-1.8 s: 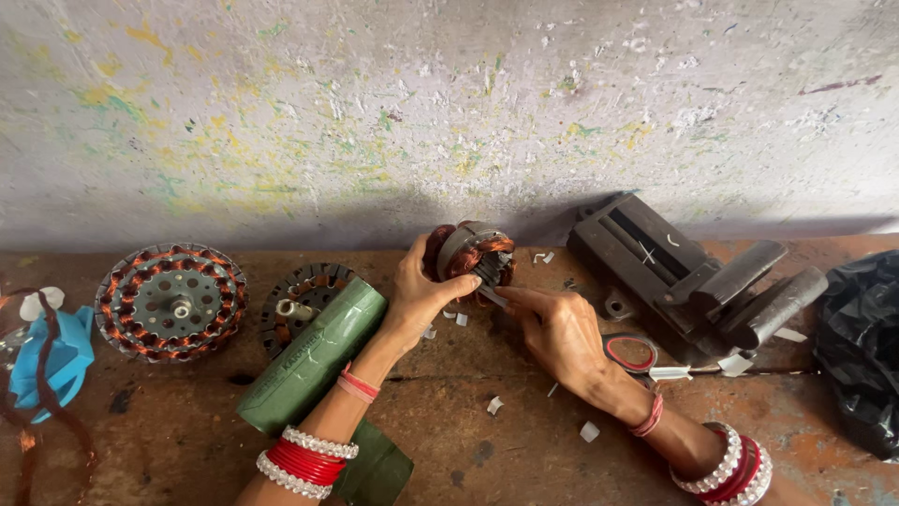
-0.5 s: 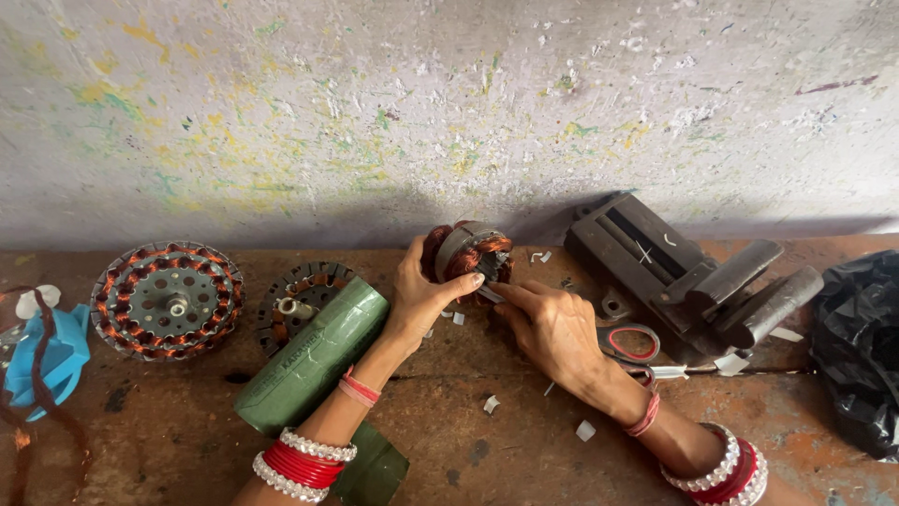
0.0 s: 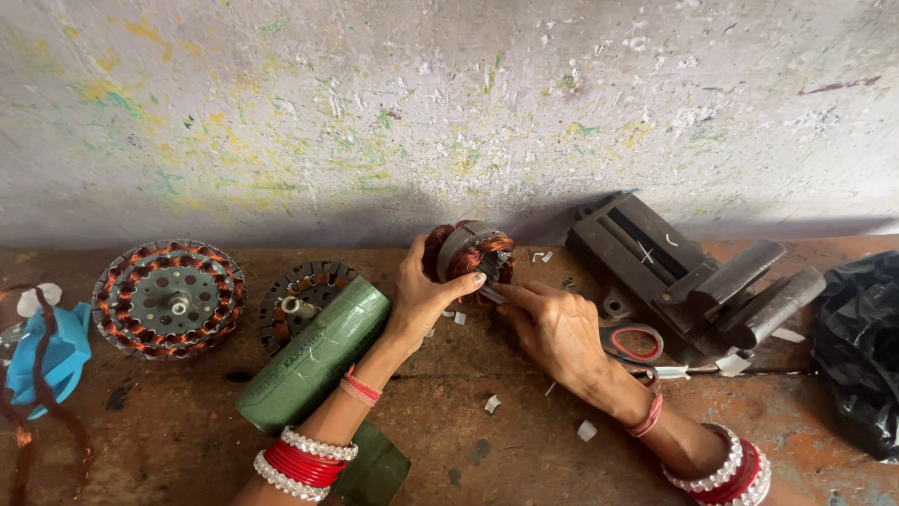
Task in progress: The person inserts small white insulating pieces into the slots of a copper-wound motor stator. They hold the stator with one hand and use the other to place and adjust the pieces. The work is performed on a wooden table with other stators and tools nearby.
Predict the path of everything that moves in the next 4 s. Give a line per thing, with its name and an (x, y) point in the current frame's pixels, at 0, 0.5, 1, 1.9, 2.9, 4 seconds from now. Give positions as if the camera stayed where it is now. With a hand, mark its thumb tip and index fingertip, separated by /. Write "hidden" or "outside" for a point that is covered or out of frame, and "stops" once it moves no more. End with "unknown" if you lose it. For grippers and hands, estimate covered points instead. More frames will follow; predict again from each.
small copper-wound motor stator: (469, 256) (475, 261) (481, 269) (468, 258) stops
left hand: (482, 279)/(456, 241) (489, 293)/(458, 246) (485, 306)/(470, 247) (476, 281)/(454, 247) stops

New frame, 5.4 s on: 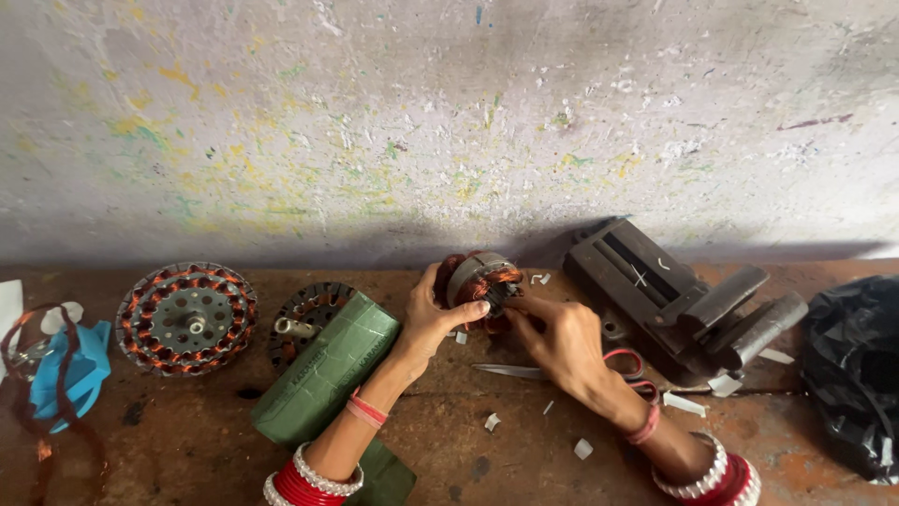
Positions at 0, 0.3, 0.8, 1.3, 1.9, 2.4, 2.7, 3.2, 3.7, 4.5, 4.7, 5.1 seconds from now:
white insulating strip: hidden hidden hidden (483, 320) (509, 376) stops
left hand: (486, 308)/(469, 269) (487, 308)/(470, 266) (488, 311)/(470, 268) (483, 307)/(467, 265) (483, 309)/(466, 264) (484, 306)/(469, 267) (486, 300)/(467, 265) (485, 296)/(464, 259) (488, 305)/(467, 266) (485, 328)/(446, 266) (484, 330)/(448, 265) (480, 337)/(445, 263)
right hand: (514, 314)/(511, 302) (489, 311)/(494, 307) (495, 308)/(495, 305) (512, 317)/(508, 315) (516, 341)/(513, 337) (501, 347)/(493, 317) (501, 354)/(491, 323) (499, 353)/(489, 321) (517, 335)/(504, 317) (529, 387)/(527, 359) (534, 381)/(537, 367) (533, 367)/(531, 360)

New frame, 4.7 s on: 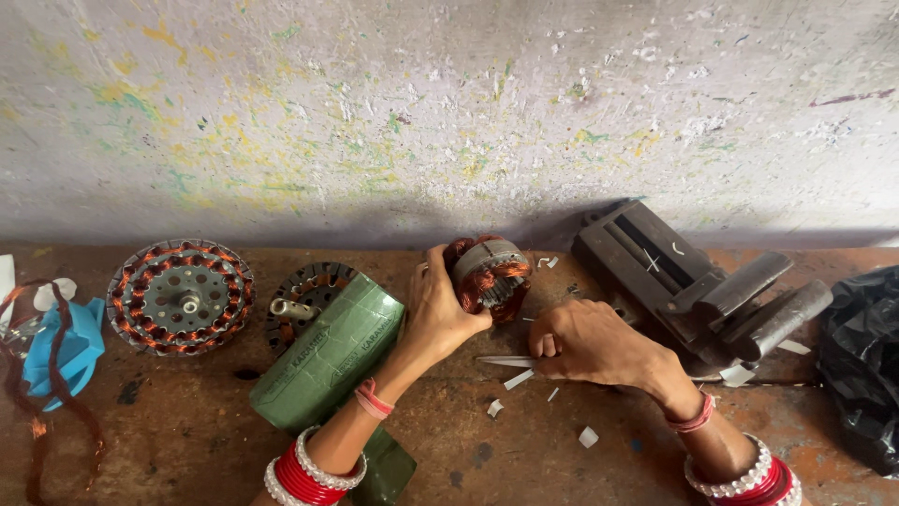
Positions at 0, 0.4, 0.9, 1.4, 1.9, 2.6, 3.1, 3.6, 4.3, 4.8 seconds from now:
red and black handled scissors: (579, 365) (582, 354) (584, 346) (588, 350) (588, 344) (583, 339) (587, 341) (582, 316) (592, 317) (597, 318)
right hand: (541, 370)/(544, 355) (540, 355)/(538, 348) (549, 325)/(556, 338) (549, 334)/(534, 322) (547, 333)/(530, 315) (543, 323)/(533, 316) (542, 321)/(534, 310) (543, 305)/(549, 315) (545, 294)/(545, 305) (533, 299)/(536, 279)

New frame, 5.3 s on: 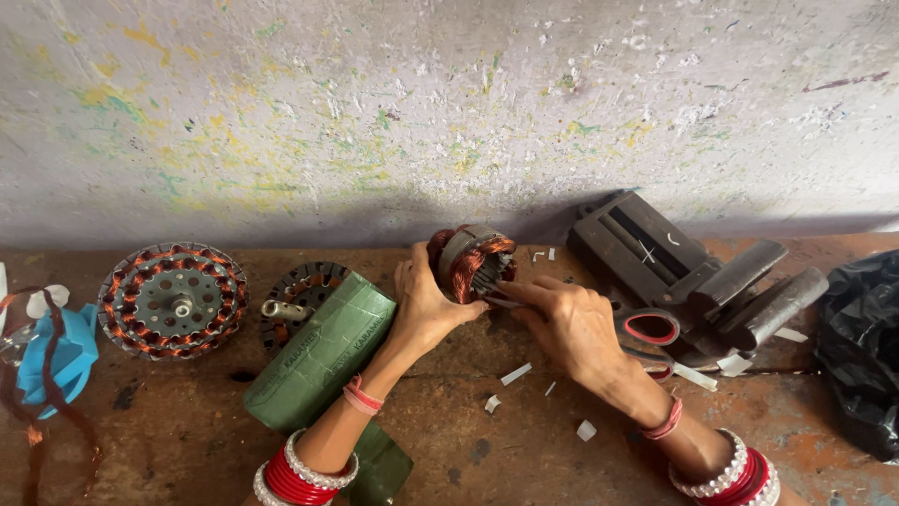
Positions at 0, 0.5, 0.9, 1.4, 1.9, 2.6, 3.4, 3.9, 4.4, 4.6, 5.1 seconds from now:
red and black handled scissors: (590, 322) (591, 323) (591, 325) (589, 325) (590, 325) (592, 327) (594, 322) (584, 352) stops
right hand: (520, 312)/(505, 282) (521, 314)/(504, 281) (519, 312)/(506, 281) (514, 309)/(522, 293) (514, 307)/(522, 296) (516, 303)/(520, 292) (526, 313)/(528, 302) (511, 302)/(508, 292) (490, 290)/(496, 284) (495, 291)/(499, 286) (503, 306)/(506, 302)

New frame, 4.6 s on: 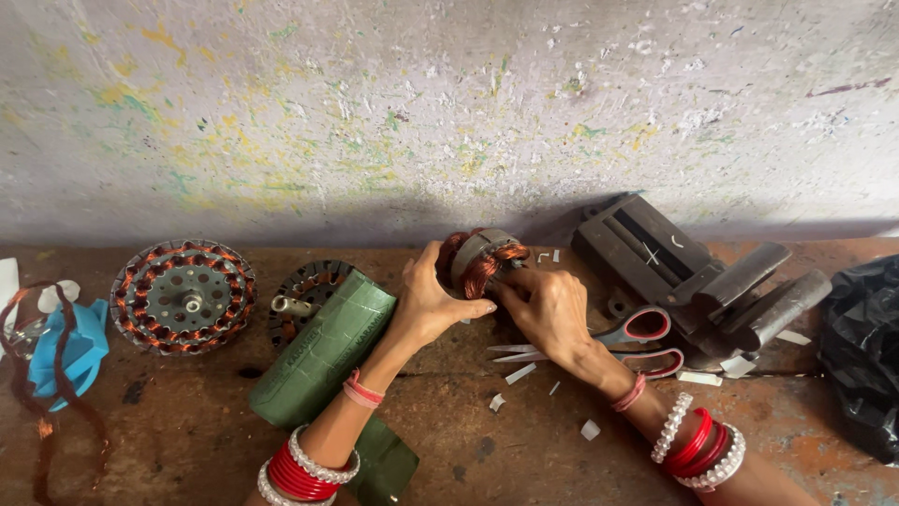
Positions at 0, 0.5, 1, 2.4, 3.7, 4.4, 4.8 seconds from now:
red and black handled scissors: (593, 347) (593, 347) (593, 347) (593, 347) (584, 327) (583, 336) (585, 336)
white insulating strip: hidden (496, 296) (529, 290) hidden hidden hidden hidden
right hand: (501, 287)/(505, 283) (510, 302)/(512, 299) (547, 290)/(557, 291) (512, 333)/(493, 291) (536, 311)/(530, 300) (530, 319)/(527, 305) (533, 320)/(528, 308)

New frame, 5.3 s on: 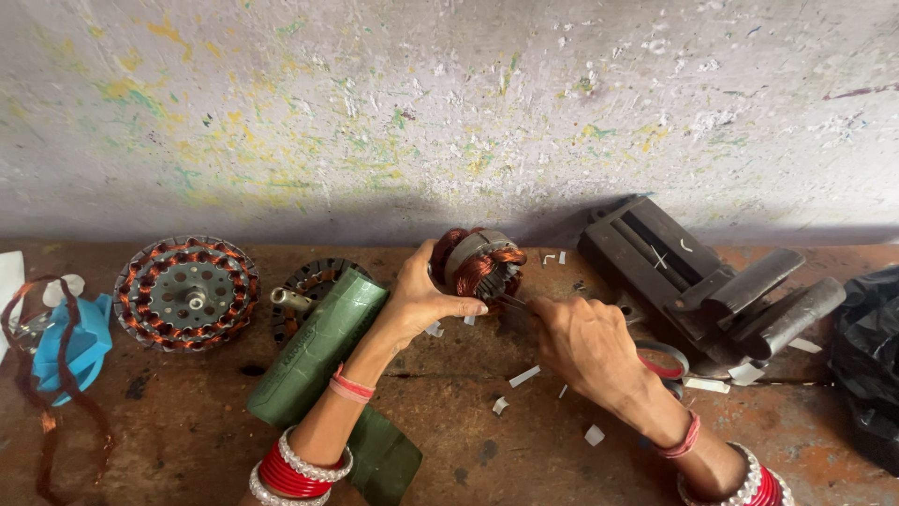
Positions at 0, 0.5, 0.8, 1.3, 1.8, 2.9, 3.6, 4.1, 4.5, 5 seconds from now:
red and black handled scissors: (596, 343) (592, 342) (597, 340) (597, 341) (596, 341) (597, 341) (588, 368) stops
right hand: (543, 327)/(537, 306) (534, 318)/(533, 307) (523, 319)/(528, 298) (527, 314)/(526, 299) (530, 313)/(526, 298) (527, 308)/(529, 298) (510, 341)/(523, 341) (493, 296)/(499, 290) (499, 293)/(505, 288) (512, 303)/(514, 298)

